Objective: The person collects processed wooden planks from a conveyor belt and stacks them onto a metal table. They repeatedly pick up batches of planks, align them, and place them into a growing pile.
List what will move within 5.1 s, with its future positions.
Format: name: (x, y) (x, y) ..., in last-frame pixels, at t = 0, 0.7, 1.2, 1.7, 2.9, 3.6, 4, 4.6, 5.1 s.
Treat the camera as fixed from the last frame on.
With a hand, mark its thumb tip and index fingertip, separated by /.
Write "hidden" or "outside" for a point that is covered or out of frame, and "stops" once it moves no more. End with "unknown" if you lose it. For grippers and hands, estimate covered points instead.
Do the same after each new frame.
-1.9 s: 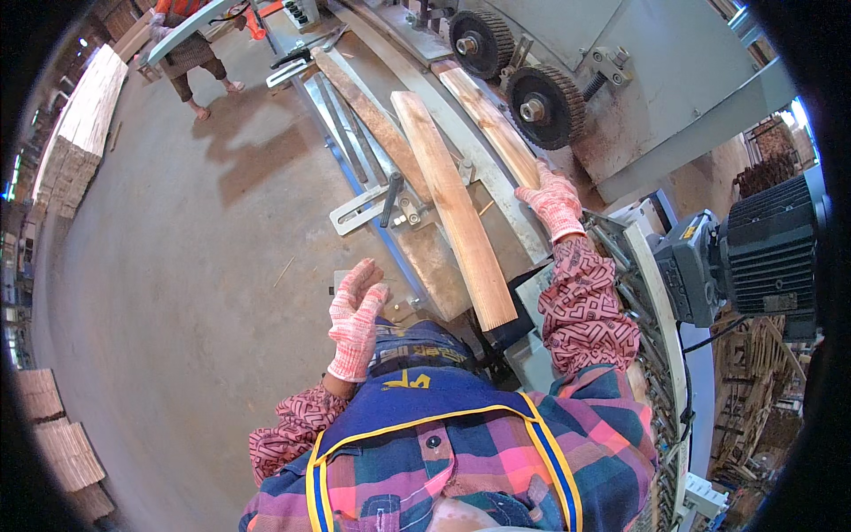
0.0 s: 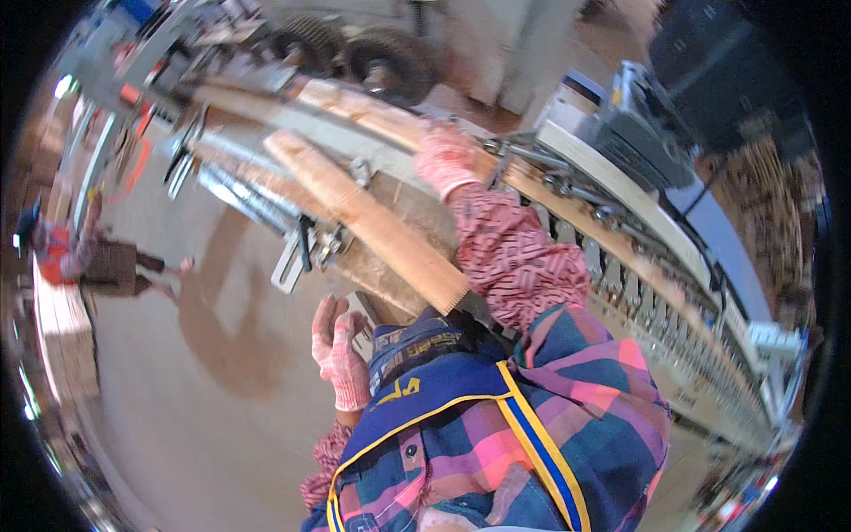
finger-jointed wooden plank: (366, 218) (366, 218) (366, 218) (366, 218) (366, 218) (337, 216) (377, 259) (486, 388) (560, 453)
left hand: (344, 318)/(332, 299) (343, 324)/(330, 304) (353, 327)/(342, 307) (342, 331)/(332, 311) (361, 316)/(357, 291) (361, 348)/(358, 324) (391, 364)/(385, 317) (509, 474)/(520, 418) (575, 509)/(585, 475)
right hand: (426, 144)/(433, 131) (417, 148)/(423, 122) (418, 148)/(423, 125) (422, 141)/(424, 125) (512, 197)/(507, 177) (388, 302)/(406, 232) (442, 393)/(468, 330) (488, 488)/(522, 442) (552, 509)/(585, 484)

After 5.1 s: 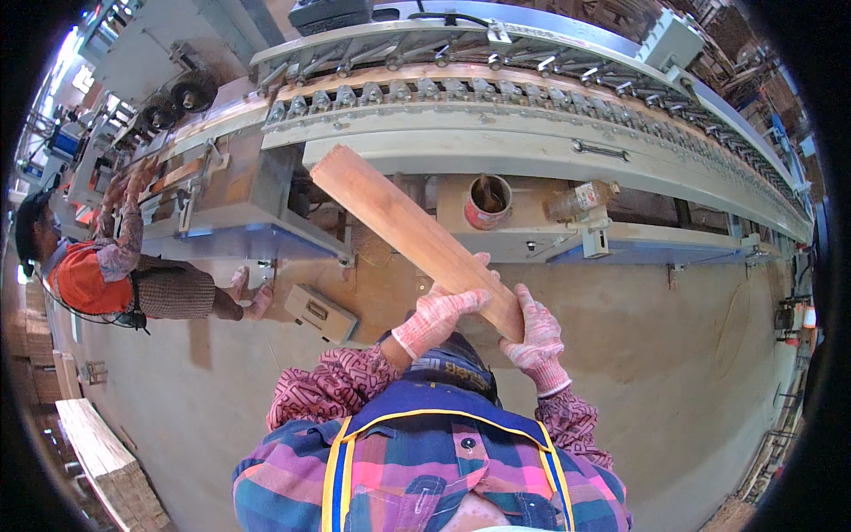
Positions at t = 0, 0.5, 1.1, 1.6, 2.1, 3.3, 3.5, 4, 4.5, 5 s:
finger-jointed wooden plank: (419, 239) (443, 223) (532, 218) (592, 224) (611, 202) (568, 235) (552, 250) (522, 282) (523, 271) (531, 242)
metal open-end wrench: (600, 150) (600, 150) (600, 150) (600, 150) (600, 150) (595, 156) (601, 158) (618, 148) (621, 152) (611, 155)
left hand: (482, 298)/(481, 258) (493, 280)/(495, 243) (591, 279)/(583, 242) (638, 262)/(618, 234) (635, 224)/(619, 200) (609, 228)/(580, 214) (602, 241)/(575, 224) (577, 266)/(556, 247) (581, 261)/(564, 242) (597, 239)/(573, 216)
right hand: (505, 343)/(522, 288) (513, 338)/(541, 282) (582, 319)/(599, 274) (637, 295)/(644, 256) (672, 211)/(674, 190) (610, 173)/(598, 150) (615, 172)/(601, 149) (628, 165)/(625, 146) (632, 170)/(623, 148) (620, 172)/(615, 151)

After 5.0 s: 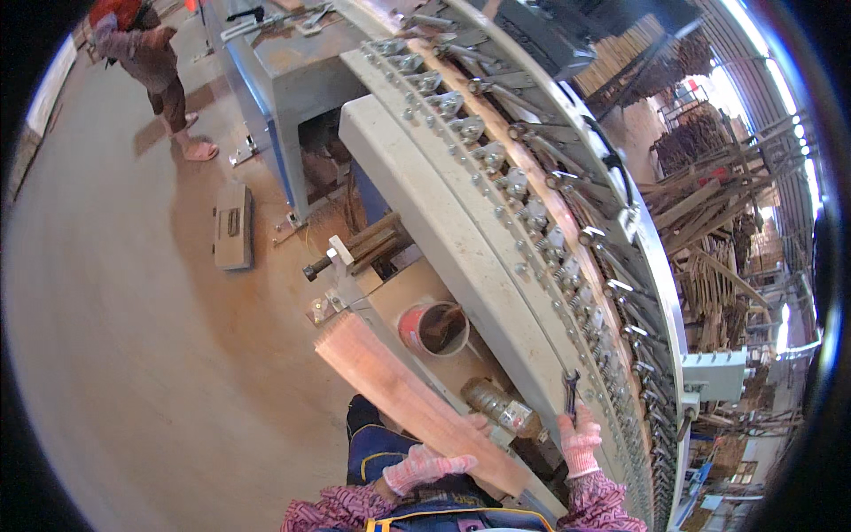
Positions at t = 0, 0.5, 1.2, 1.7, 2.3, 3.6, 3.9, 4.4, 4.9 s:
finger-jointed wooden plank: (419, 407) (518, 431) (581, 454) (576, 443) (551, 421) (517, 419) stops
metal open-end wrench: (572, 402) (700, 420) (742, 379) (742, 380) (741, 375) (740, 285) (742, 286) (737, 286) (727, 303)
left hand: (478, 468)/(482, 421) (538, 486)/(550, 440) (586, 489)/(591, 449) (582, 487)/(585, 448) (578, 480)/(585, 438) (567, 468)/(565, 425) (565, 463)/(564, 419) (563, 466)/(560, 423) (563, 470)/(561, 425)
right hand: (561, 420)/(578, 401) (678, 426)/(691, 414) (737, 392)/(744, 381) (732, 397)/(735, 390) (742, 373)/(734, 362) (743, 274)/(740, 297) (745, 276)/(742, 299) (741, 281)/(736, 288) (734, 298)/(732, 283)

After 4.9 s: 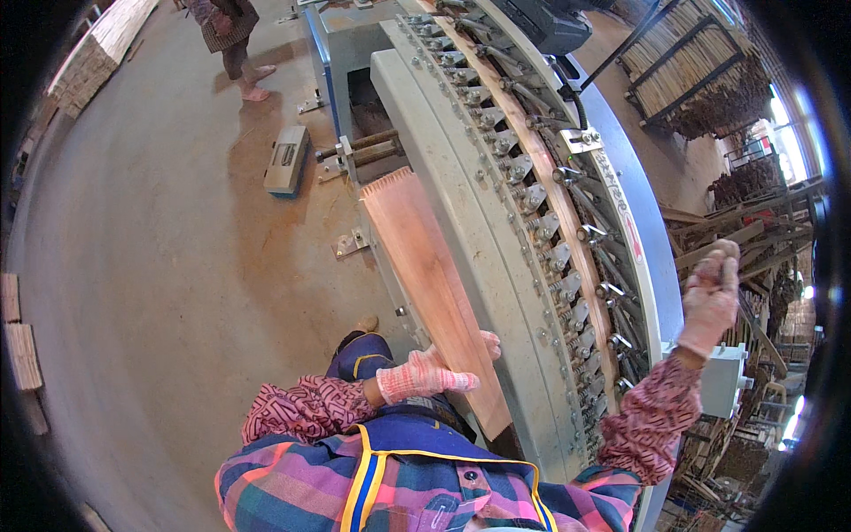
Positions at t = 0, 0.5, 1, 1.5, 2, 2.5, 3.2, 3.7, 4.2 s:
finger-jointed wooden plank: (437, 299) (447, 302) (391, 299) (394, 344) (396, 387) (448, 419) outside outside outside
metal open-end wrench: (721, 259) (588, 344) (544, 345) (524, 338) (529, 356) (529, 356) (529, 356) hidden hidden
left hand: (477, 387)/(494, 340) (483, 397)/(508, 353) (424, 380)/(448, 336) unknown
right hand: (732, 260)/(730, 242) (552, 337)/(545, 330) (537, 373)/(552, 357) (525, 363)/(541, 345) (510, 399)/(526, 389) (429, 481)/(437, 475) outside outside outside

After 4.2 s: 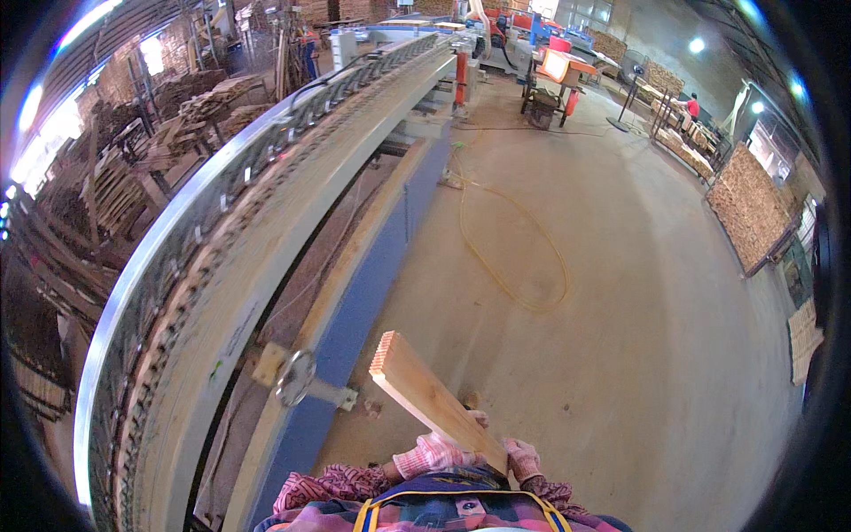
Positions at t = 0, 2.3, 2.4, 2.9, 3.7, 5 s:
finger-jointed wooden plank: (439, 404) (514, 61) (510, 55) (500, 47) (493, 34) (483, 26)
left hand: (484, 453)/(487, 414) (529, 65)/(522, 65) (526, 59)/(519, 58) (512, 44)/(506, 47) (502, 34)/(496, 37) (494, 25)/(486, 27)
right hand: (506, 438)/(506, 440) (539, 97)/(539, 96) (526, 75)/(525, 79) (517, 57)/(515, 60) (505, 43)/(502, 44) (499, 31)/(496, 34)

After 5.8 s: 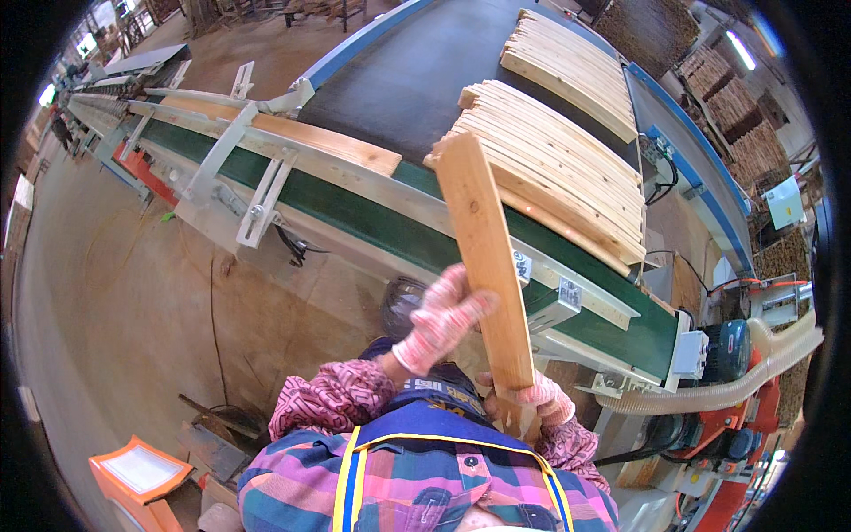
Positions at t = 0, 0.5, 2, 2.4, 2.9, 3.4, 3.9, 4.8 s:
finger-jointed wooden plank: (489, 266) (526, 291) (510, 358) (507, 339) (497, 340) (503, 336) (494, 327) (489, 326)
left hand: (491, 292)/(483, 260) (468, 210)/(463, 226) (443, 313)/(461, 309) (367, 306)/(350, 287) (441, 308)/(441, 267) (414, 277)/(444, 267) (414, 272)/(430, 272) (403, 277)/(411, 285)
right hand: (522, 400)/(486, 378) (582, 399)/(548, 384) (579, 390)/(609, 372) (583, 379)/(600, 359) (553, 426)/(541, 418) (549, 425)/(535, 417) (552, 398)/(545, 387) (565, 389)/(551, 367)

